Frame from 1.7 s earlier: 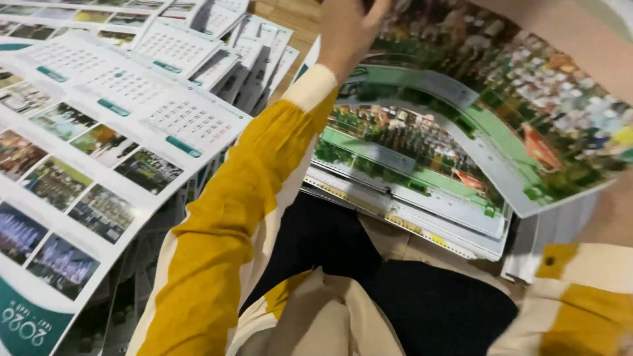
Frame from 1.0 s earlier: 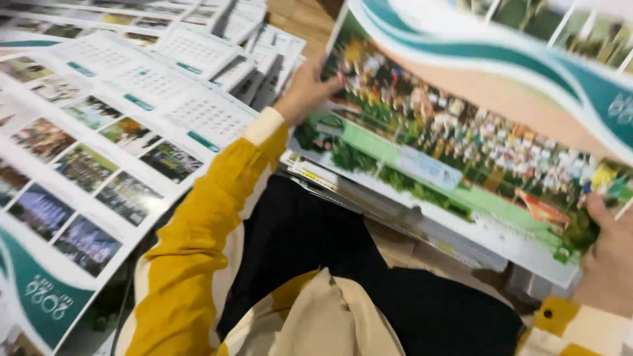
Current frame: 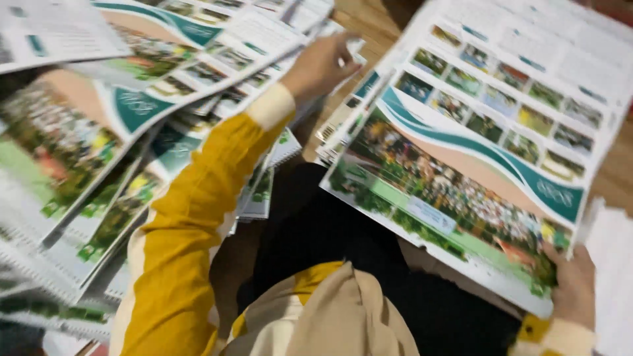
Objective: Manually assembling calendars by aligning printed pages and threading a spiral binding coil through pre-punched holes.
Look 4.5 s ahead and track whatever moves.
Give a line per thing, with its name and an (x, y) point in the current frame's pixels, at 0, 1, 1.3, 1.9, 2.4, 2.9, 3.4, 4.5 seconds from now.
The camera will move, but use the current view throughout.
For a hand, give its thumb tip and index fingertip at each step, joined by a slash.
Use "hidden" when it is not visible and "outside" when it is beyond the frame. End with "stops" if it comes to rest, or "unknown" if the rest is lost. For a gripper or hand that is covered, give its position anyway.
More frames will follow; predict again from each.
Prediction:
2026 calendar page set with crowd photo: (480, 143) (466, 171) (466, 172) (466, 168) (471, 173) (461, 171) (455, 162) (451, 161)
white pleated paper sheet: (611, 277) (611, 277) (611, 277) (611, 277) (611, 277) (611, 277) (611, 277) outside
left hand: (355, 59)/(357, 28) (343, 186)/(339, 156) (341, 184)/(338, 154) (342, 181)/(340, 152) (367, 199)/(364, 186) (426, 239)/(422, 240) (425, 238)/(420, 238) (424, 248)/(425, 247)
right hand: (545, 243)/(556, 239) (520, 302)/(563, 287) (520, 299)/(566, 284) (519, 291)/(561, 277) (555, 309)/(574, 300) (543, 300)/(553, 293) (603, 333)/(610, 327) outside

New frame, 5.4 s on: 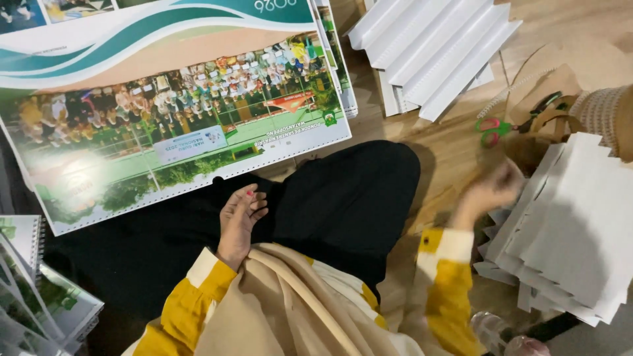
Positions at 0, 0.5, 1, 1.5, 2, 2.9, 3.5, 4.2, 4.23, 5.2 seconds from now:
2026 calendar page set with crowd photo: (168, 79) (168, 79) (168, 79) (168, 79) (168, 79) (178, 103) (182, 103) (192, 101) stops
white spiral binding coil: hidden hidden (441, 126) (283, 189) (290, 173) (283, 167) (286, 165) stops
left hand: (250, 195)/(255, 187) (246, 199)/(252, 193) (283, 212)/(287, 189) (270, 201)/(270, 186) (269, 182)/(271, 177) (256, 175)/(260, 179) (260, 175)/(262, 176) (264, 171)/(263, 172) stops
right hand: (506, 172)/(509, 169) (434, 89)/(445, 103) (456, 127)/(451, 136) (336, 170)/(336, 165) (336, 151)/(334, 156) (329, 145)/(328, 152) (328, 144)/(326, 152) stops

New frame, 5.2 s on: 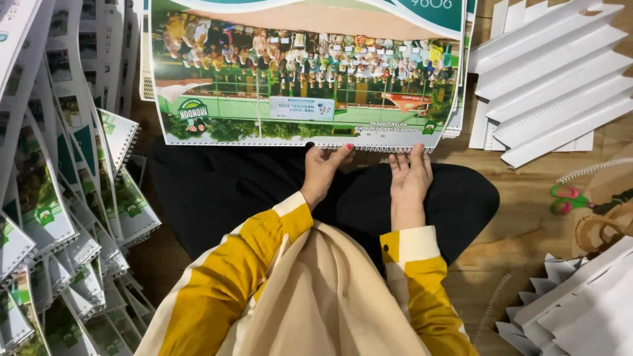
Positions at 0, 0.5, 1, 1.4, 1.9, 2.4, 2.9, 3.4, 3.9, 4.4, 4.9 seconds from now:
left hand: (350, 148)/(346, 148) (350, 148)/(348, 150) (339, 147)/(341, 150) (340, 146)/(337, 150) (347, 153)/(336, 155) (348, 150)/(339, 151) (345, 147)/(339, 151) (346, 151)/(338, 155) (337, 144)/(331, 156) (353, 151)/(341, 153) (357, 147)/(348, 153)
right hand: (420, 142)/(416, 150) (419, 147)/(419, 157) (413, 148)/(406, 155) (398, 148)/(400, 156) (396, 149)/(399, 154) (385, 155)/(388, 152) (390, 153)/(392, 150) (400, 152)/(398, 152) (398, 149)/(395, 155) (407, 151)/(406, 156) (420, 148)/(418, 154)

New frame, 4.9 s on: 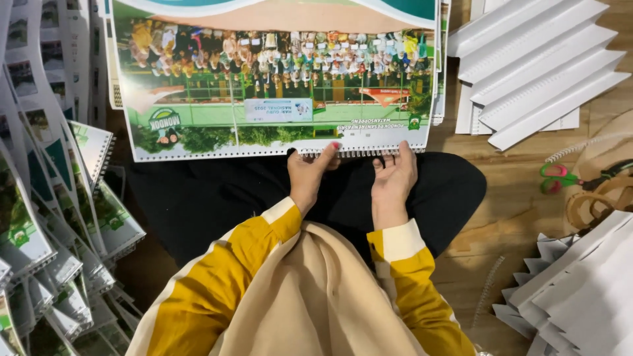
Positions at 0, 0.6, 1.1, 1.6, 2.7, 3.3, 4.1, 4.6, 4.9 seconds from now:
2026 calendar page set with crowd photo: (275, 61) (272, 49) (276, 45) (285, 55) (271, 64) (273, 59) stops
white spiral binding coil: (362, 152) (362, 152) (361, 150) (364, 149) (345, 152) (341, 150) (349, 150) stops
white spiral binding coil: hidden hidden hidden (390, 169) (205, 166) (220, 156) (221, 155) (220, 154) (222, 159)
left hand: (339, 145)/(331, 152) (348, 148)/(344, 153) (307, 146)/(313, 154) (306, 148)/(312, 149) (185, 168)/(191, 164) (188, 151)/(193, 158) (192, 150)/(196, 154) (182, 149)/(184, 157) (178, 155)/(179, 158)
right hand: (403, 141)/(402, 147) (522, 109)/(522, 112) (534, 120)/(523, 113) (414, 164)/(409, 142) (264, 161)/(257, 158) (257, 149)/(255, 162) (264, 151)/(267, 156) stops

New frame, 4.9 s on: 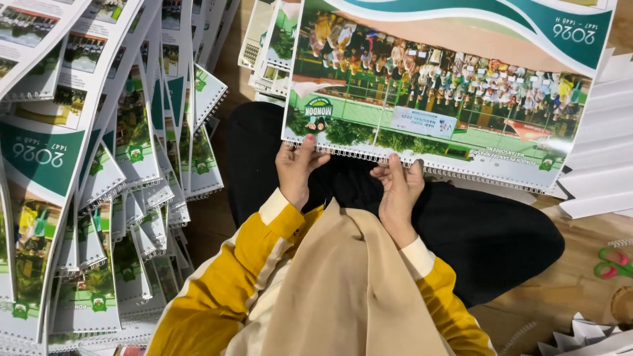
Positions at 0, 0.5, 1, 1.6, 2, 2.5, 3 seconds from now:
2026 calendar page set with crowd photo: (440, 79) (441, 79) (443, 79) (445, 81) (444, 82) (455, 83) (457, 83)
white spiral binding coil: (485, 180) (485, 181) (489, 181) (491, 182) (490, 180) (500, 185) (502, 187)
white spiral binding coil: (348, 154) (349, 156) (351, 156) (355, 160) (354, 160) (358, 161) (361, 164)
left hand: (309, 140)/(306, 142) (296, 140)/(299, 141) (304, 148)/(301, 139) (307, 148)/(303, 149) (316, 154)/(308, 147) (323, 150)/(314, 150) (316, 151)/(311, 156)
right hand: (394, 157)/(396, 163) (395, 163)/(397, 165) (395, 163)/(396, 165) (400, 166)/(401, 162) (386, 164)/(388, 161) (383, 160)/(380, 167) (387, 161)/(383, 167)

